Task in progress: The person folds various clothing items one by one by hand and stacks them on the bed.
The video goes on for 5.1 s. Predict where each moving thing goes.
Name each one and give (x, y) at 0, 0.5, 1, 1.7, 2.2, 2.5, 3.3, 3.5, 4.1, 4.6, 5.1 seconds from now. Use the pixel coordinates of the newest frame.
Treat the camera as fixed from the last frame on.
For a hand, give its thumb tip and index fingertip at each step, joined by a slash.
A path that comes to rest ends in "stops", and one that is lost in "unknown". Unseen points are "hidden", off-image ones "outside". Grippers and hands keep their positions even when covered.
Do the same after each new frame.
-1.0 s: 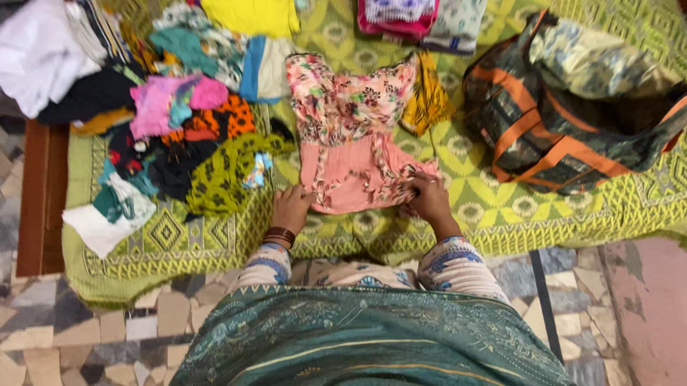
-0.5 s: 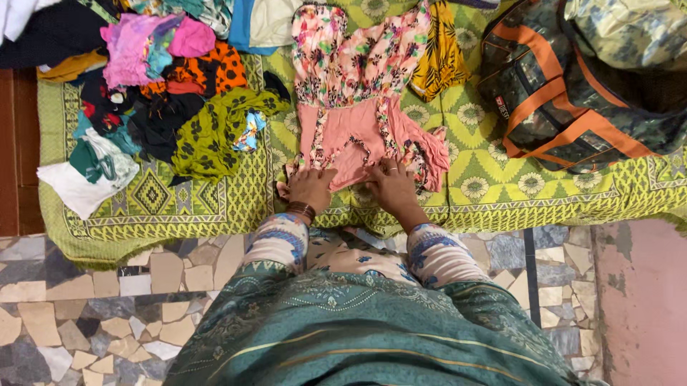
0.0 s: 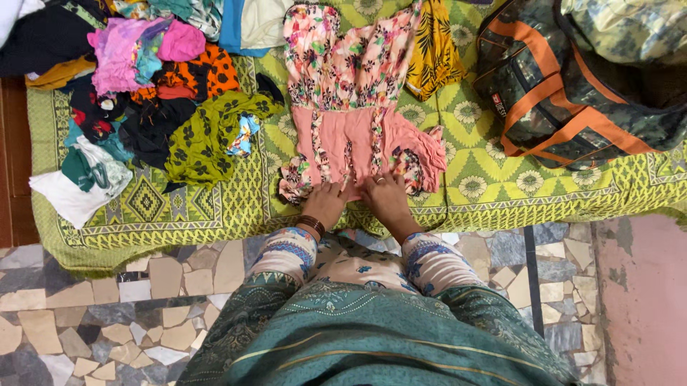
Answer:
left hand: (340, 200)/(346, 189) (344, 194)/(339, 183) (348, 194)/(336, 191) (352, 181)/(354, 174) (339, 180)/(339, 174) (341, 179)/(334, 174) (354, 172)/(354, 167) (356, 176)/(356, 168) (355, 179)/(357, 169) (352, 176)/(353, 169) (354, 174)/(353, 169)
right hand: (362, 193)/(367, 183) (366, 195)/(368, 188) (361, 199)/(367, 190) (359, 189)/(358, 180) (360, 197)/(362, 189) (361, 193)/(366, 186) (360, 176)/(358, 172) (362, 174)/(357, 173) (360, 173)/(357, 177) (357, 173)/(351, 170) (356, 170)/(352, 173)

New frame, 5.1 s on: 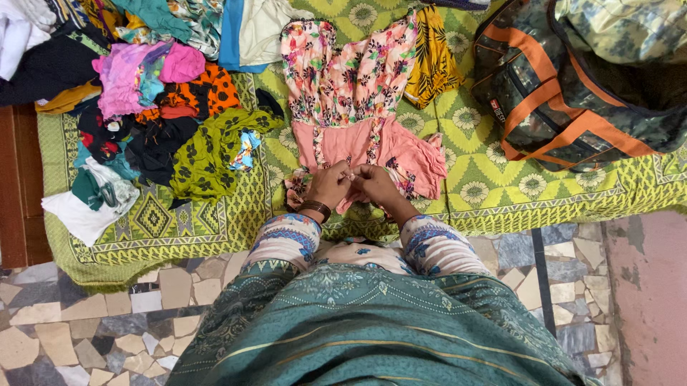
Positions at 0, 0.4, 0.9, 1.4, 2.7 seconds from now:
pink floral dress: (350, 122) (351, 122) (352, 122) (357, 121) (355, 99)
left hand: (348, 178)/(347, 174) (344, 175)/(344, 172) (340, 173)/(343, 167) (345, 169)/(341, 165) (334, 111)/(335, 92)
right hand: (350, 174)/(347, 178) (350, 176)/(349, 178) (351, 173)/(353, 167) (355, 174)/(358, 171) (343, 123)/(343, 113)

